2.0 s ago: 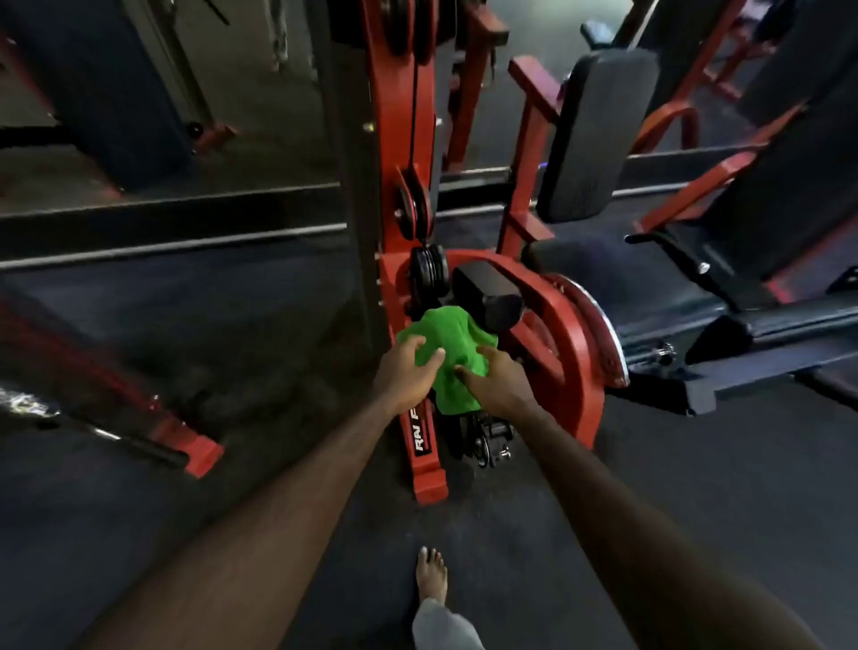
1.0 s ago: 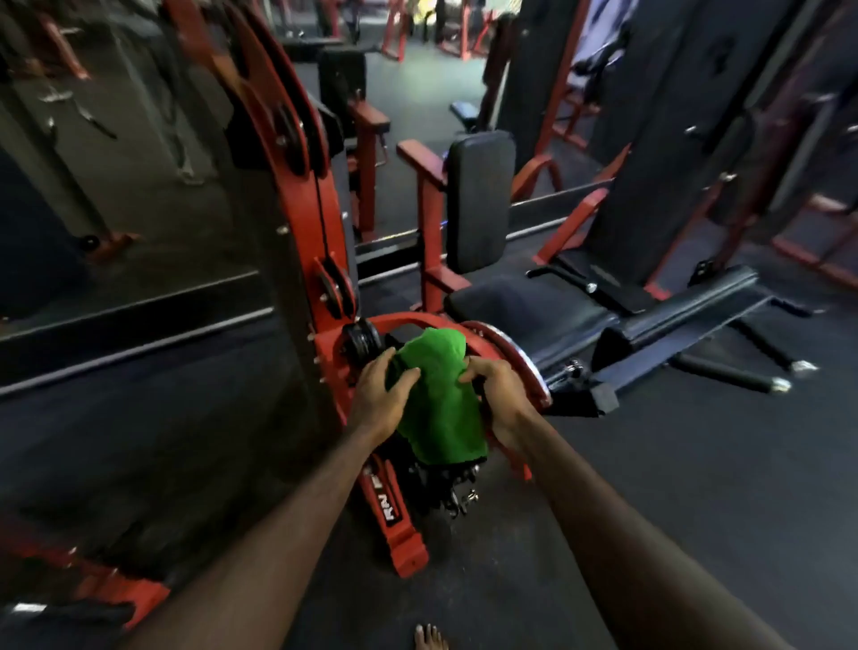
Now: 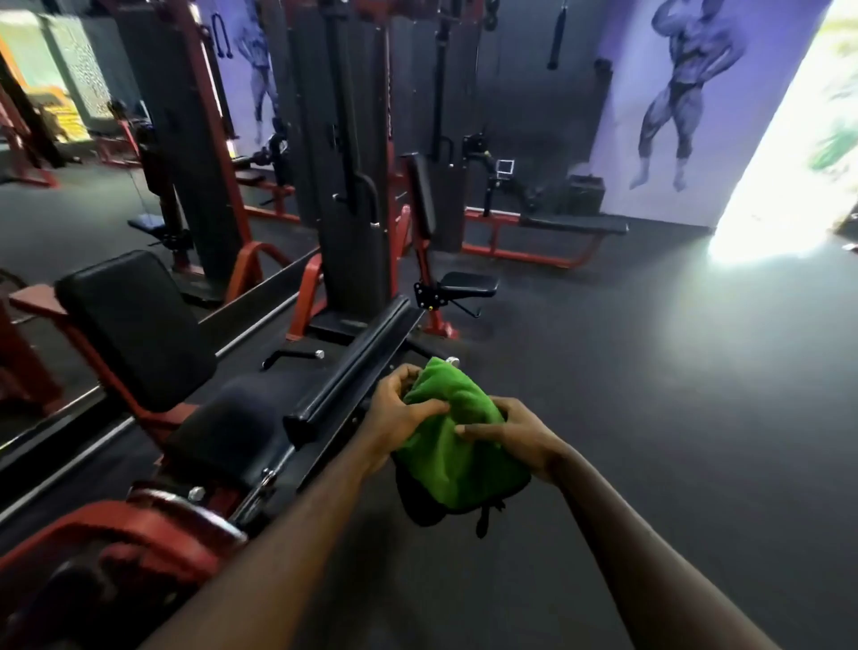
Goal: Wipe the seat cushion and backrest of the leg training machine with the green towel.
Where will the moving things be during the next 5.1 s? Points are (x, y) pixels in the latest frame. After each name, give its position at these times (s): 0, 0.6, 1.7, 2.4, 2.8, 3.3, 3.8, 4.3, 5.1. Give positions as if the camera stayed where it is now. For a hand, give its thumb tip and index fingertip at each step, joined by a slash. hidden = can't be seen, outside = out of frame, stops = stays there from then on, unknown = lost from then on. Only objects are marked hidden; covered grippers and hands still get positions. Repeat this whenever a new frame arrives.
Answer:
green towel: (456, 440) (496, 317) (465, 229) (366, 251) (358, 291) (379, 316) (381, 321) (362, 350) (375, 325)
left hand: (444, 414)/(430, 392) (497, 299)/(484, 301) (441, 215)/(457, 219) (346, 247)/(342, 258) (351, 327)/(341, 342) (365, 354)/(353, 365) (352, 373)/(341, 386) (340, 387)/(326, 411) (337, 394)/(326, 411)
right hand: (457, 431)/(455, 412) (516, 307)/(506, 308) (462, 216)/(456, 219) (361, 240)/(355, 246) (353, 285)/(340, 293) (385, 311)/(368, 322) (388, 315)/(357, 327) (367, 349)/(333, 352) (383, 326)/(352, 326)

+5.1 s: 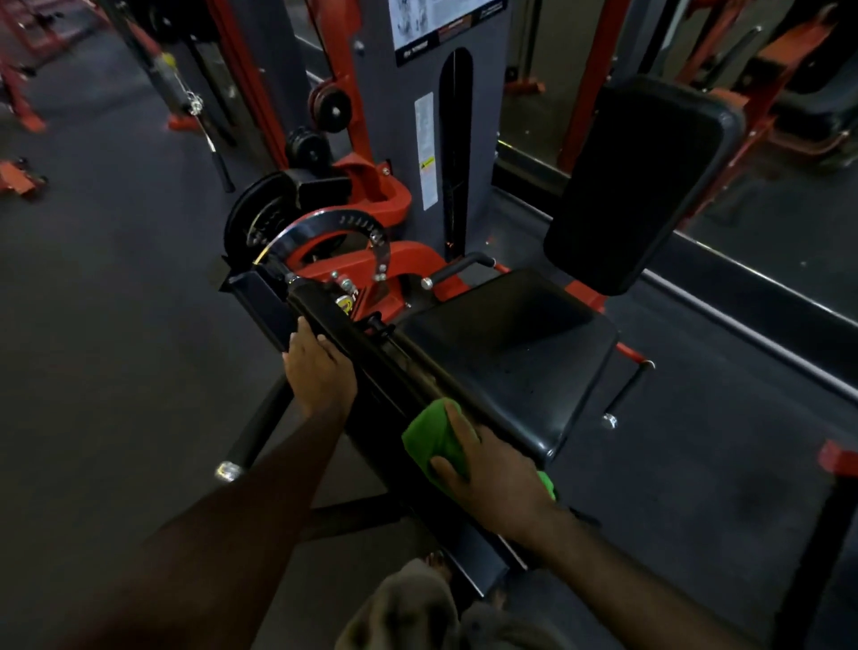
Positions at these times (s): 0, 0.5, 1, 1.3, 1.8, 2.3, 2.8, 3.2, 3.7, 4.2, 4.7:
green towel: (449, 446) (441, 451) (438, 447) (466, 484) (466, 473) (473, 472) (449, 446) (425, 423) (399, 399) (354, 354) (331, 328)
left hand: (318, 343)/(299, 327) (324, 351)/(304, 333) (354, 359)/(323, 324) (394, 388)/(403, 361) (384, 382)/(401, 366) (362, 358)/(377, 343) (358, 359)/(371, 346) (342, 345)/(352, 327) (314, 335)/(305, 301) (305, 349)/(291, 291) (314, 342)/(280, 296)
right hand: (435, 459)/(454, 398) (427, 457)/(445, 396) (421, 449)/(445, 394) (445, 487)/(472, 428) (445, 462)/(478, 426) (444, 460)/(488, 433) (419, 431)/(461, 423) (399, 419)/(440, 392) (375, 396)/(419, 369) (337, 360)/(373, 325) (315, 338)/(347, 304)

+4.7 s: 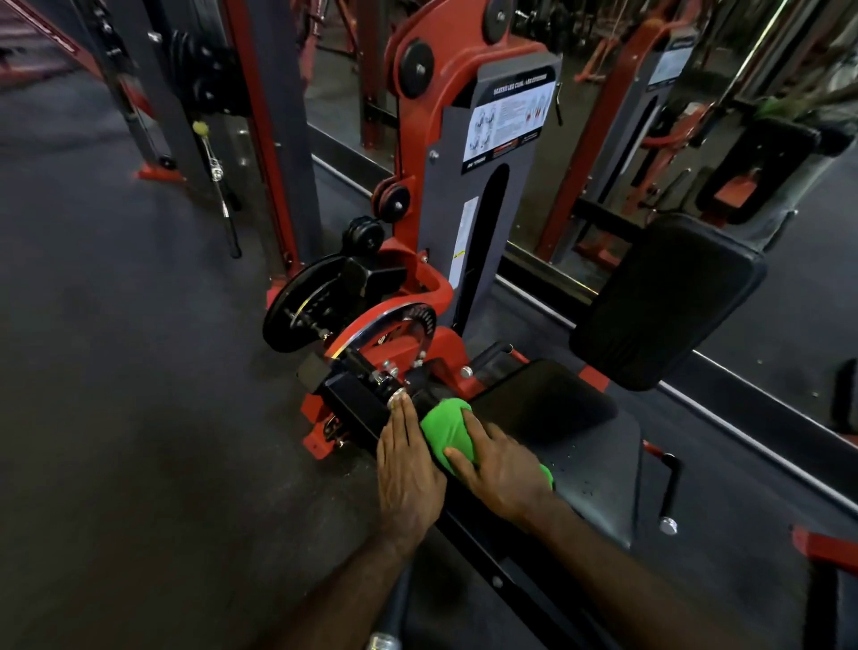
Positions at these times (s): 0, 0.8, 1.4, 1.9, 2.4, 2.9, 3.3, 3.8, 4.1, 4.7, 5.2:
green towel: (459, 437) (450, 423) (499, 470) (534, 502) (584, 549) (630, 590) (637, 593) (597, 557) (615, 571) (534, 500) (479, 453)
left hand: (434, 451)/(402, 399) (434, 451)/(407, 395) (429, 462)/(446, 408) (437, 471)/(472, 432) (529, 517)/(535, 485) (536, 526)/(536, 487) (541, 527)/(537, 488) (540, 529)/(541, 492) (514, 498)/(511, 461) (467, 464)/(452, 419) (431, 463)/(415, 411)
right hand: (448, 450)/(468, 409) (430, 436)/(445, 392) (482, 482)/(501, 432) (514, 510)/(538, 461) (554, 551)/(580, 505) (604, 591)/(625, 547) (607, 591)/(630, 550) (571, 563)/(593, 518) (594, 579)/(609, 526) (512, 509)/(538, 463) (463, 465)/(487, 422)

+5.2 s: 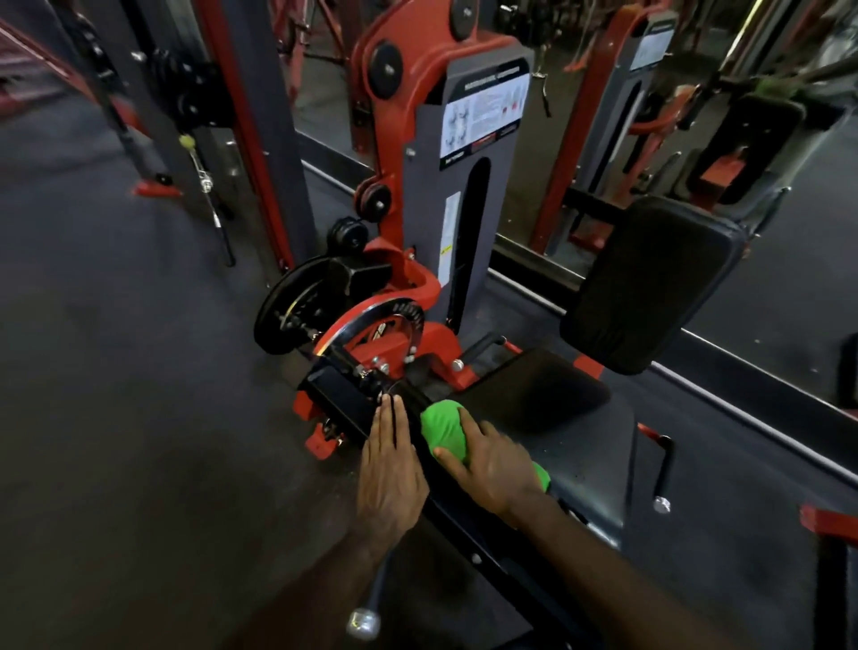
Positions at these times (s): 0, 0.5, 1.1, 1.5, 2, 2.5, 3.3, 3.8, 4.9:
green towel: (456, 437) (416, 403) (412, 401) (452, 435) (541, 500) (652, 601) (685, 594) (815, 551) (793, 327)
left hand: (410, 449)/(391, 400) (404, 449)/(380, 396) (404, 446)/(378, 395) (406, 451)/(393, 396) (453, 462)/(456, 426) (543, 511)/(544, 476) (640, 508)/(613, 514) (757, 498)/(735, 501) (763, 291)/(741, 300)
right hand: (439, 448)/(464, 407) (401, 414)/(426, 378) (403, 417)/(421, 376) (440, 451)/(462, 406) (519, 508)/(545, 468) (630, 592)/(645, 554) (666, 553)/(669, 578) (826, 506)/(798, 540) (806, 288)/(783, 317)

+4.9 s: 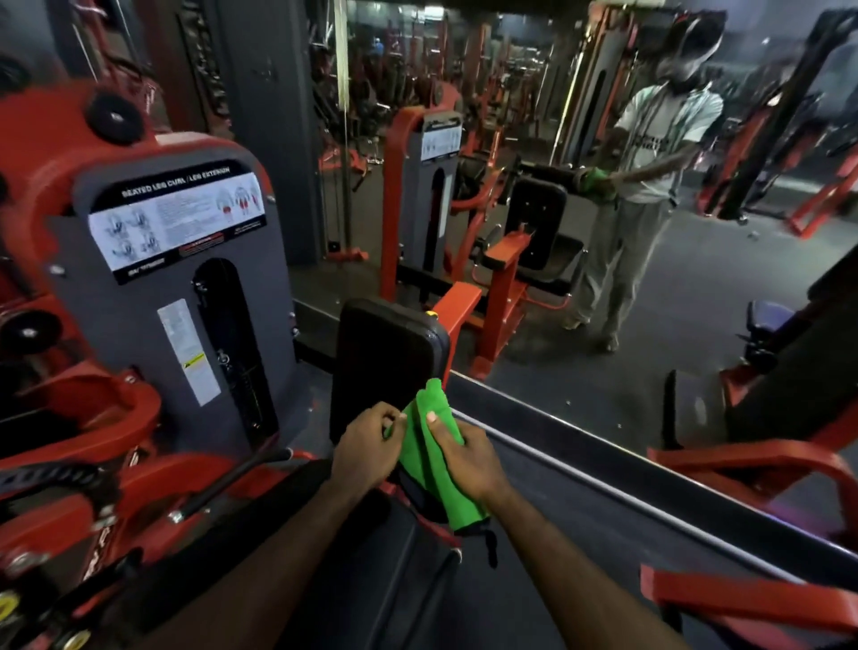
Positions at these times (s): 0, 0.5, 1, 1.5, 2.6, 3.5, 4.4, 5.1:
green towel: (437, 456) (445, 305) (404, 312) (397, 314) (371, 304) (366, 310) (398, 318) (381, 328)
left hand: (404, 414)/(399, 421) (397, 334)/(387, 332) (371, 315)/(366, 313) (361, 310)/(347, 305) (336, 314)/(332, 315) (355, 331)/(345, 327) (371, 348)/(364, 338) (363, 367)/(358, 359)
right hand: (428, 412)/(428, 443) (431, 298)/(444, 280) (385, 321)/(379, 286) (381, 320)/(369, 286) (347, 314)/(339, 302) (358, 312)/(339, 305) (412, 357)/(385, 353) (395, 364)/(386, 359)

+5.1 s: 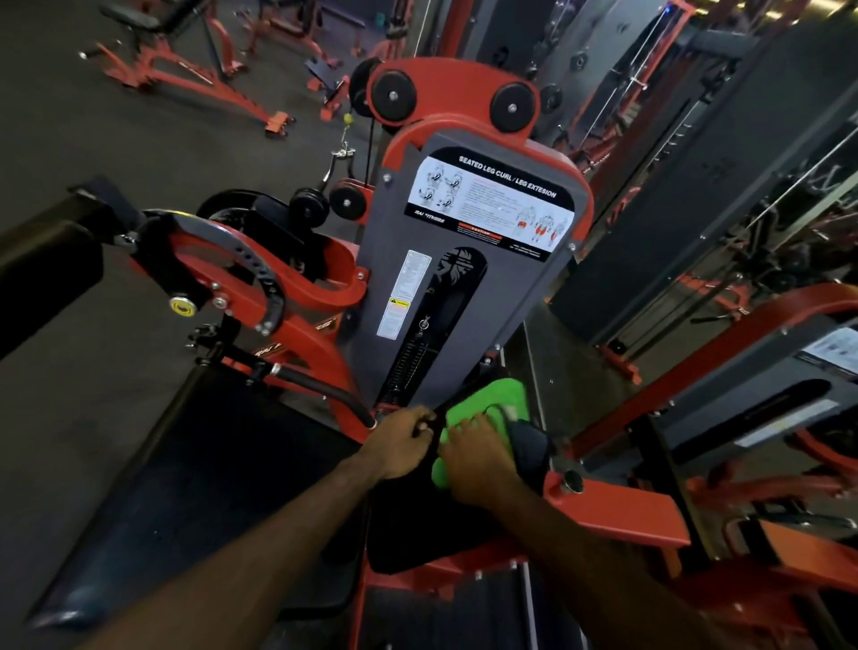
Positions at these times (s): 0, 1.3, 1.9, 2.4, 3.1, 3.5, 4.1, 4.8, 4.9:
green towel: (485, 426) (495, 383) (510, 398) (517, 473) (507, 463) (502, 429) (462, 431) (446, 451) (448, 435)
left hand: (423, 432)/(431, 423) (455, 390)/(458, 353) (462, 407)/(467, 379) (463, 445)/(474, 446) (479, 436)/(467, 413) (442, 444)/(444, 441) (406, 477)/(405, 466) (392, 491)/(392, 485) (388, 485)/(387, 479)
right hand: (452, 470)/(455, 456) (472, 369)/(476, 368) (485, 416)/(475, 392) (466, 516)/(463, 478) (469, 458)/(473, 419) (459, 438)/(459, 428) (436, 448)/(441, 440) (425, 468)/(415, 444) (426, 447)/(421, 425)

